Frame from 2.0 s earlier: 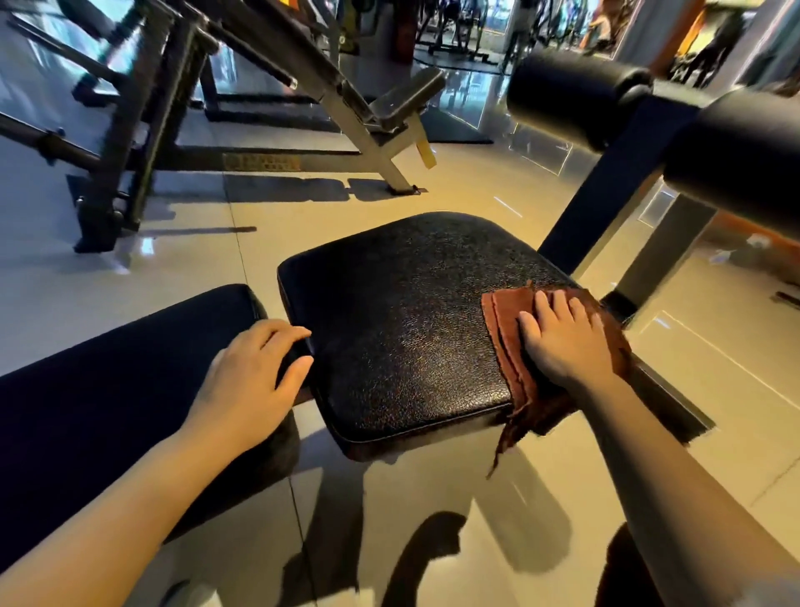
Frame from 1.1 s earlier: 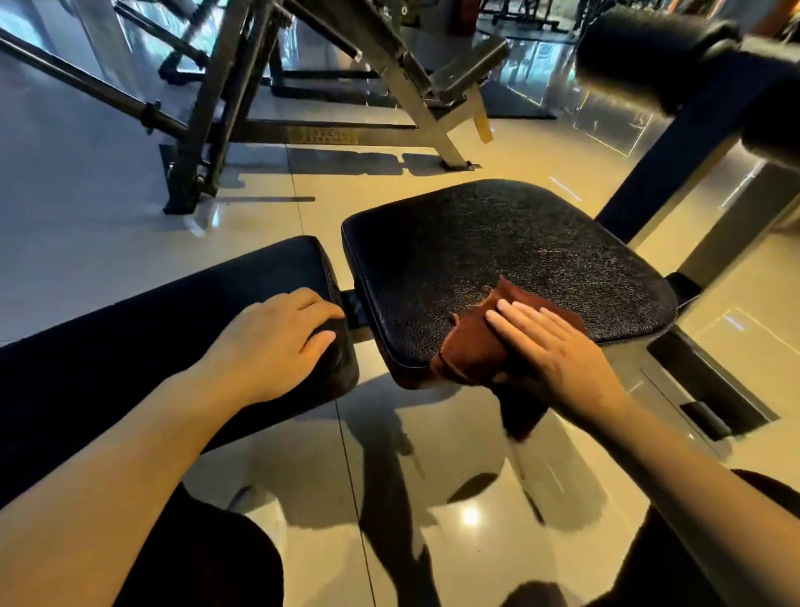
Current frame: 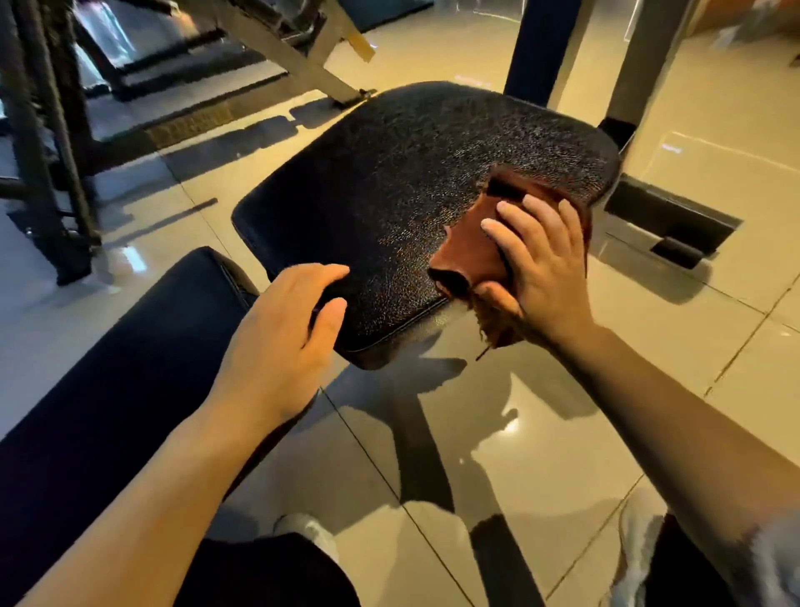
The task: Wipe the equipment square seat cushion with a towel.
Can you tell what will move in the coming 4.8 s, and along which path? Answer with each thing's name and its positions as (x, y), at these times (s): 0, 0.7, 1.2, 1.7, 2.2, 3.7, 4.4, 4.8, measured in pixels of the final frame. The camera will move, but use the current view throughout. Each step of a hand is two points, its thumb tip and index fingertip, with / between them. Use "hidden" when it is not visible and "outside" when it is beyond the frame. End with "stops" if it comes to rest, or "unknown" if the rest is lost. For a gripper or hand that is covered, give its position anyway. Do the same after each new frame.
reddish-brown towel: (506, 250) (442, 295) (450, 348) (459, 325) (494, 340) (499, 433) (503, 267) (569, 223)
left hand: (336, 298)/(346, 262) (371, 271)/(376, 249) (459, 247)/(442, 244) (442, 252)/(476, 229) (439, 235)/(487, 207) (420, 398)/(433, 396) (403, 248)/(400, 220) (399, 250)/(392, 228)
right hand: (473, 268)/(489, 217) (432, 288)/(460, 241) (394, 313)/(424, 268) (472, 291)/(471, 255) (500, 326)/(511, 310) (554, 344)/(524, 338) (495, 271)/(526, 248) (557, 237)/(576, 218)

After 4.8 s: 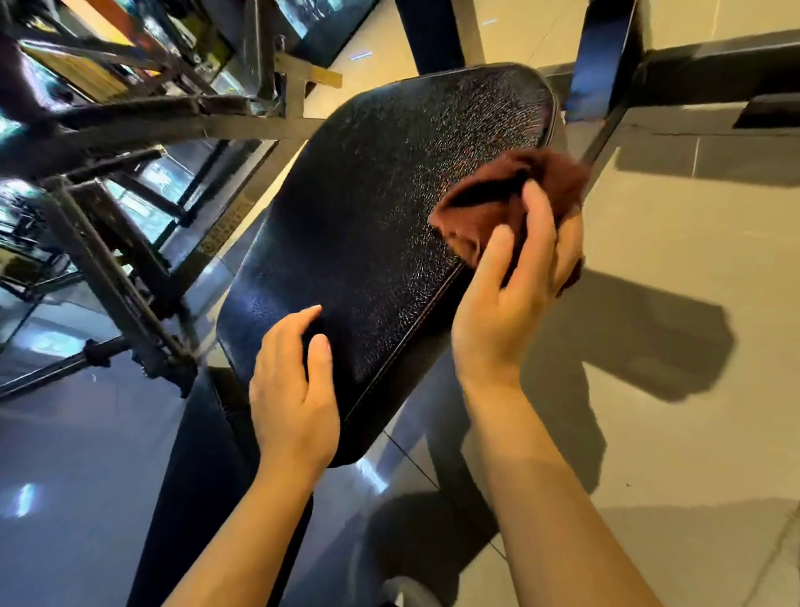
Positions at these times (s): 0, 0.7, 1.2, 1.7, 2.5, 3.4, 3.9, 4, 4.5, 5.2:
reddish-brown towel: (510, 210) (564, 140) (468, 311) (543, 179) (536, 242) (490, 162) (331, 345) (309, 374) (178, 388) hidden
left hand: (312, 338)/(317, 304) (319, 336)/(322, 306) (319, 336)/(320, 308) (315, 335)/(325, 306) (311, 338)/(324, 309) (205, 429)/(205, 404) (173, 383)/(185, 350) (179, 386)/(191, 343) (223, 380)/(224, 370) (96, 110)/(87, 99)
right hand: (500, 237)/(519, 199) (573, 158)/(577, 117) (468, 324)/(471, 278) (544, 197)/(550, 155) (481, 233)/(478, 192) (399, 173)/(406, 150) (254, 394)/(248, 373) (220, 396)/(223, 386) outside unknown

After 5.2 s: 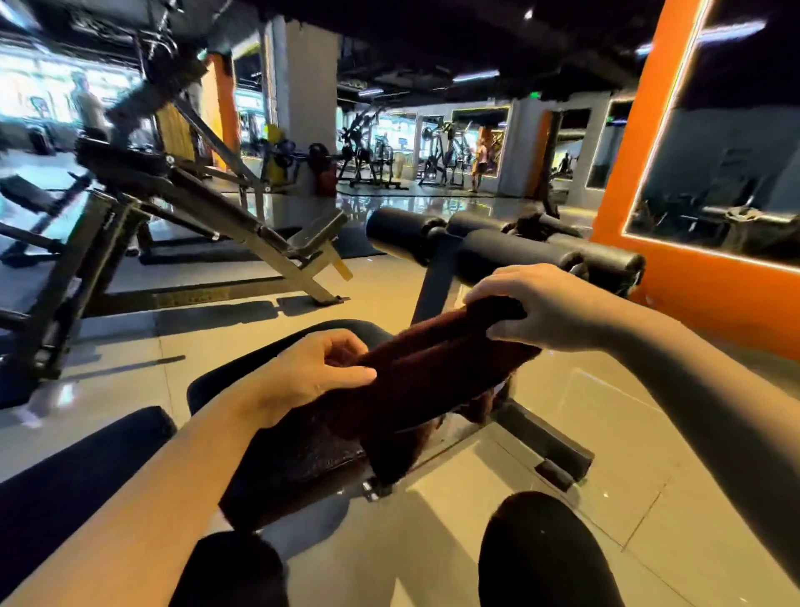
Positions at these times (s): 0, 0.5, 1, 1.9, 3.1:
reddish-brown towel: (431, 375) (478, 343) (509, 269) (505, 264) (514, 268)
left hand: (379, 376)/(375, 369) (436, 323)/(437, 320) (473, 247)/(472, 230) (491, 235)/(483, 228) (495, 244)/(498, 227)
right hand: (482, 325)/(460, 301) (549, 259)/(546, 254) (500, 241)/(507, 236) (527, 228)/(517, 230) (501, 243)/(496, 223)

